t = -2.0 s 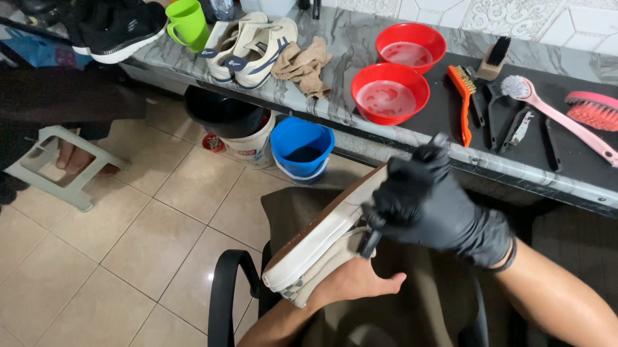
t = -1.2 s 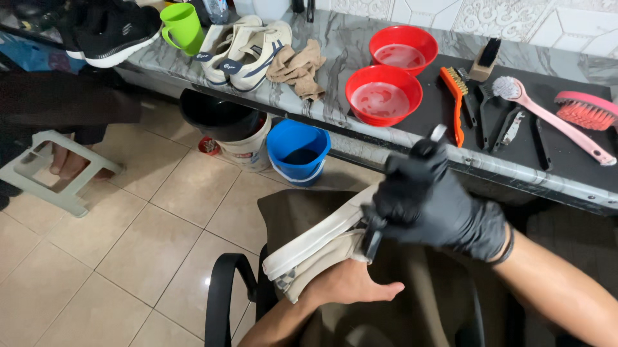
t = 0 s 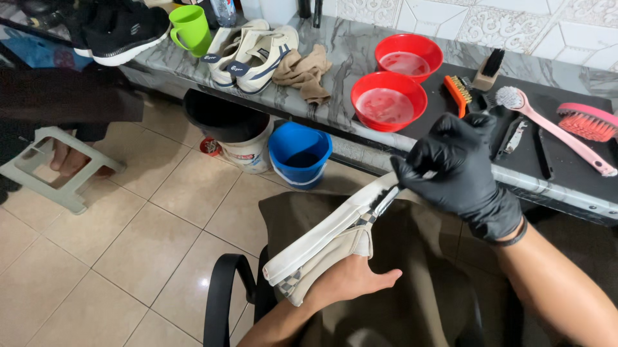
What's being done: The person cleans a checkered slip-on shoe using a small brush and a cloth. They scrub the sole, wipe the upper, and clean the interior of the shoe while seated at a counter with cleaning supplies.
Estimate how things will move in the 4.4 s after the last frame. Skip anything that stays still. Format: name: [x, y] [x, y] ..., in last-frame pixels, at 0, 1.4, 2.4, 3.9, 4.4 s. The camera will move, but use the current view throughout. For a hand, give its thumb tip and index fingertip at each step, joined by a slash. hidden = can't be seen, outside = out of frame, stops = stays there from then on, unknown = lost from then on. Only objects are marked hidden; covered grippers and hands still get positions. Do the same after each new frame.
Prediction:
small black brush: [406, 188] [389, 211] [355, 223] [347, 251] [369, 230]
left hand: [399, 277]/[363, 262] [368, 272]/[387, 256] [379, 262]/[375, 268] [359, 247]/[351, 250] [361, 260]/[375, 252]
right hand: [395, 160]/[414, 175] [392, 201]/[408, 214] [357, 197]/[371, 217] [347, 223]/[366, 240] [375, 216]/[385, 223]

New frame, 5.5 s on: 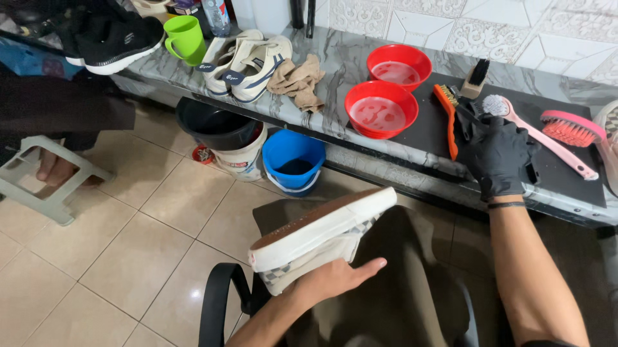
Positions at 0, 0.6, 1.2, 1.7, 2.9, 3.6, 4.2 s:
checkered slip-on shoe: [319, 239] [294, 231] [321, 250] [345, 248] [332, 222] [327, 205] [305, 217]
small black brush: [488, 130] [502, 142] stops
beige cloth: [297, 82] [284, 73] [299, 221] [321, 200] [412, 222] [345, 214] [317, 193]
left hand: [382, 274]/[347, 265] [338, 272]/[335, 260] [355, 294]/[360, 254] [377, 292]/[379, 249] [339, 247]/[355, 229] [279, 218]/[332, 196] [270, 225]/[306, 198]
right hand: [480, 141]/[490, 125] [286, 100]/[297, 81] [310, 239]/[303, 226] [333, 214]/[325, 201] [416, 230]/[423, 214] [337, 246]/[337, 211] [323, 199]/[323, 184]

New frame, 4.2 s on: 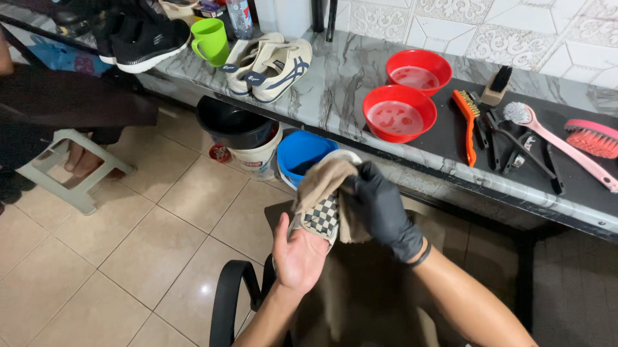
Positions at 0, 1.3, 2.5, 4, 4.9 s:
checkered slip-on shoe: [321, 210] [436, 172] [426, 234] [427, 209] [419, 198]
beige cloth: [333, 188] [343, 82] stops
left hand: [287, 216]/[323, 192] [392, 156]/[433, 162] [411, 155]/[471, 178] [412, 181]/[428, 180] [397, 159]/[439, 166]
right hand: [339, 194]/[339, 179] [475, 211]/[470, 189] [452, 276]/[442, 265] [492, 223]/[489, 194] [501, 226]/[469, 215]

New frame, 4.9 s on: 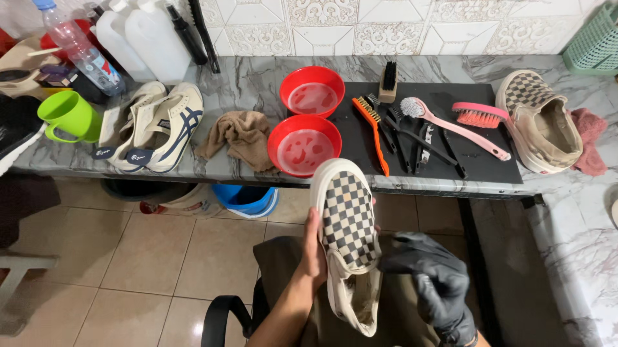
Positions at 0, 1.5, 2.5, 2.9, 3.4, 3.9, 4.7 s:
checkered slip-on shoe: [348, 243] [341, 238] [307, 252] [318, 243] [333, 247] [330, 254] [348, 263]
small black brush: [428, 147] [428, 147] [418, 138] [416, 135] [362, 122] [351, 133] [378, 200]
left hand: [313, 214]/[357, 198] [303, 239]/[316, 212] [266, 219]/[337, 215] [279, 214]/[348, 214] [298, 216]/[353, 211] [296, 219]/[351, 216] [316, 222]/[367, 225]
right hand: [418, 280]/[392, 261] [397, 276]/[391, 246] [417, 151]/[428, 131] [418, 143]/[421, 132] [376, 137]/[358, 112] [373, 141]/[356, 133] [384, 204]/[392, 203]

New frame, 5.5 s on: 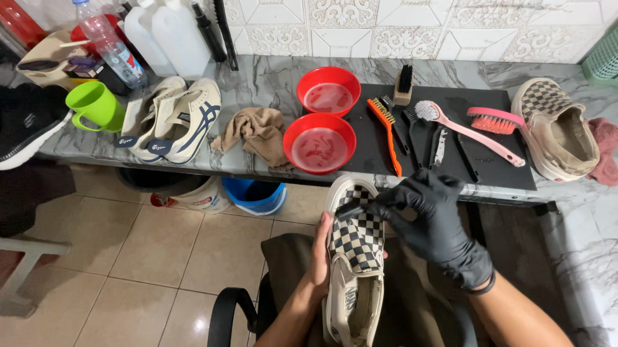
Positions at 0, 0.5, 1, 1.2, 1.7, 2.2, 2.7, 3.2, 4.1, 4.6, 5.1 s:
checkered slip-on shoe: [355, 258] [348, 256] [339, 253] [336, 252] [336, 253] [329, 253] [321, 256] [328, 256] [338, 262] stops
small black brush: [375, 205] [379, 191] [398, 179] [385, 190] [375, 196] [379, 146] [358, 143] [374, 221] [377, 198] [378, 206] [378, 211]
left hand: [324, 217]/[377, 225] [314, 219]/[369, 228] [303, 218]/[348, 210] [302, 223]/[342, 211] [299, 223]/[339, 208] [292, 221]/[342, 207] [277, 219]/[357, 220] [308, 212]/[361, 217] [308, 214]/[362, 217] [313, 220]/[322, 212] [319, 217]/[324, 211]
right hand: [382, 205]/[386, 204] [391, 190]/[395, 192] [391, 185]/[400, 186] [385, 193]/[395, 195] [382, 195]/[391, 196] [378, 154]/[379, 133] [369, 153]/[361, 143] [372, 221]/[386, 211] [368, 222]/[384, 214] [370, 242]/[369, 233] [366, 242]/[371, 229]

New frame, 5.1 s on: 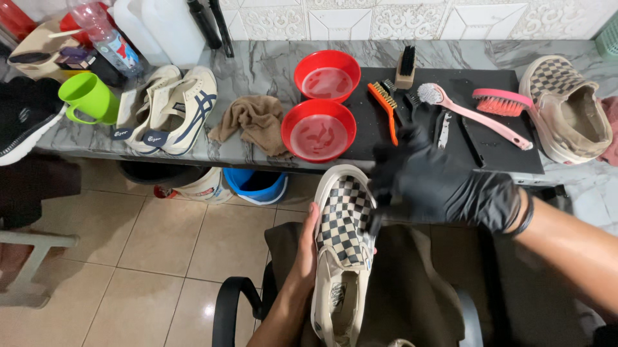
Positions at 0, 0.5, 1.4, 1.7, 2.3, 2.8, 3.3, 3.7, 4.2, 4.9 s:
checkered slip-on shoe: [344, 254] [345, 257] [326, 244] [304, 242] [276, 245] [311, 243] [338, 250] [339, 251] [348, 254] [318, 248]
small black brush: [382, 200] [384, 209] [425, 109] [433, 124] stops
beige cloth: [250, 122] [250, 122] [250, 122] [250, 122] [239, 106] [320, 205] [357, 221] [359, 237] [354, 220] [346, 242]
left hand: [322, 207]/[327, 200] [317, 213]/[326, 206] [285, 208]/[340, 204] [254, 224]/[306, 198] [221, 232]/[266, 197] [264, 229]/[286, 198] [295, 233]/[322, 216] [304, 231]/[320, 231] [310, 227]/[326, 225] [277, 222]/[304, 200]
right hand: [371, 233]/[376, 219] [375, 247]/[383, 231] [423, 122]/[432, 107] [308, 122]/[312, 101] [266, 90]/[264, 73] [329, 229]/[317, 202] [354, 231]/[341, 207] [347, 234]/[331, 211] [341, 215]/[328, 197] [318, 213]/[308, 190]

